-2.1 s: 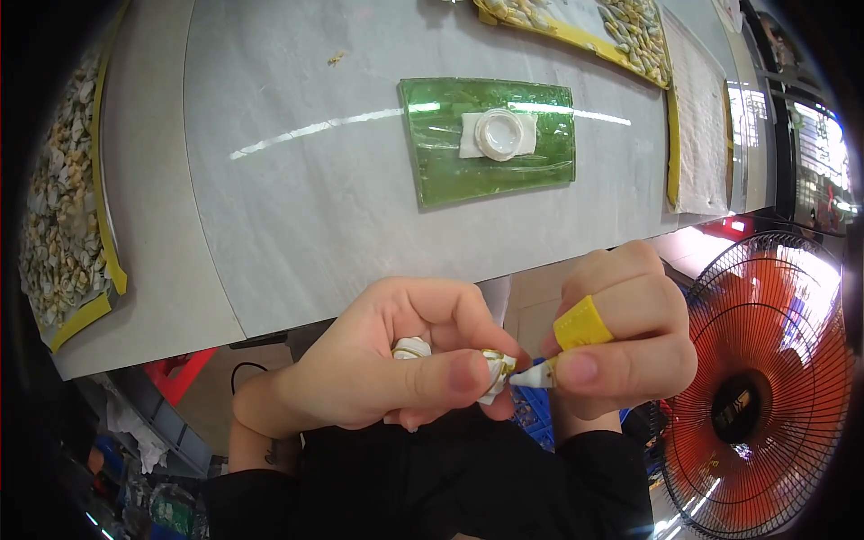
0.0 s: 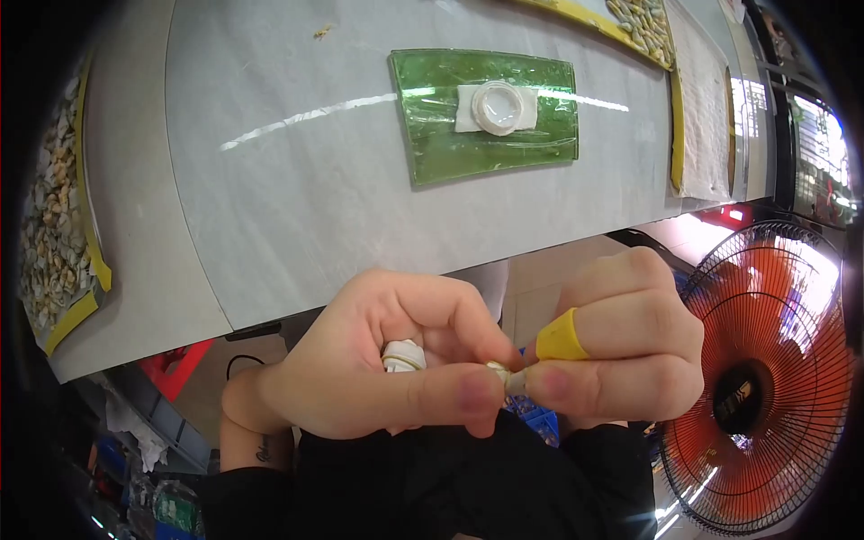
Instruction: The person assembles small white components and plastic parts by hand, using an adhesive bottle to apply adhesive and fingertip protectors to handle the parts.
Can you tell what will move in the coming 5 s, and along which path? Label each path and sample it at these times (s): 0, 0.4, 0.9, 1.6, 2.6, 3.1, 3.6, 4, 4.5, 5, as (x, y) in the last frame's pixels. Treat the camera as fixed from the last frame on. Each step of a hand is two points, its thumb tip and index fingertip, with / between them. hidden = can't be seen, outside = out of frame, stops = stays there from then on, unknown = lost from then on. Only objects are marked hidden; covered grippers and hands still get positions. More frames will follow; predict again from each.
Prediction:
white figurine body with gold trim: (498, 374) (509, 380) (404, 321) (286, 201) (297, 209) (357, 231) (328, 278) (326, 307) (324, 267) (328, 318)
small white and gold figurine arm: (517, 383) (530, 393) (398, 298) (270, 146) (266, 159) (341, 191) (312, 222) (295, 259) (285, 226) (295, 276)
white figurine body with gold trim: (404, 358) (412, 370) (335, 317) hidden hidden hidden hidden hidden hidden hidden
left hand: (497, 386)/(495, 385) (498, 407)/(526, 360) (346, 333)/(424, 284) (228, 207)/(338, 144) (228, 201)/(335, 149) (271, 219)/(379, 197) (215, 237)/(380, 246) (221, 283)/(369, 273) (245, 236)/(343, 230) (221, 297)/(364, 277)
right hand: (508, 384)/(544, 382) (520, 400)/(556, 397) (656, 368)/(641, 311) (440, 381)/(428, 384) (385, 429)/(376, 433) (470, 380)/(465, 386) (720, 173)/(719, 159) (700, 97)/(699, 63) (685, 62)/(676, 33) (720, 102)/(702, 75)

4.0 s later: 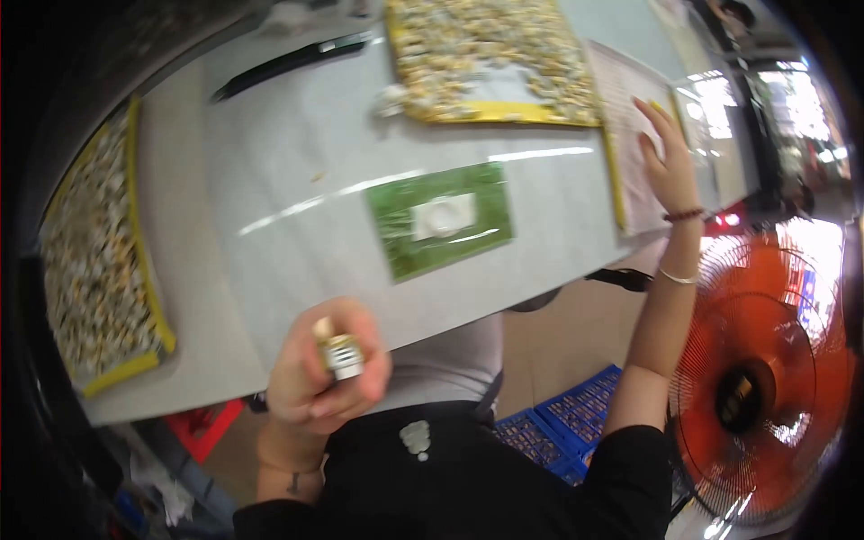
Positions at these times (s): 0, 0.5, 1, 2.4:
white figurine body with gold trim: (343, 358) (341, 336) (344, 363) (379, 380)
small white and gold figurine arm: (324, 331) (316, 312) (325, 340) (372, 367)
left hand: (283, 343)/(368, 338) (293, 318)/(351, 313) (283, 351)/(365, 340) (332, 379)/(414, 349)
right hand: (645, 134)/(638, 102) (622, 108)/(609, 82) (639, 145)/(619, 127) (487, 214)/(480, 207)

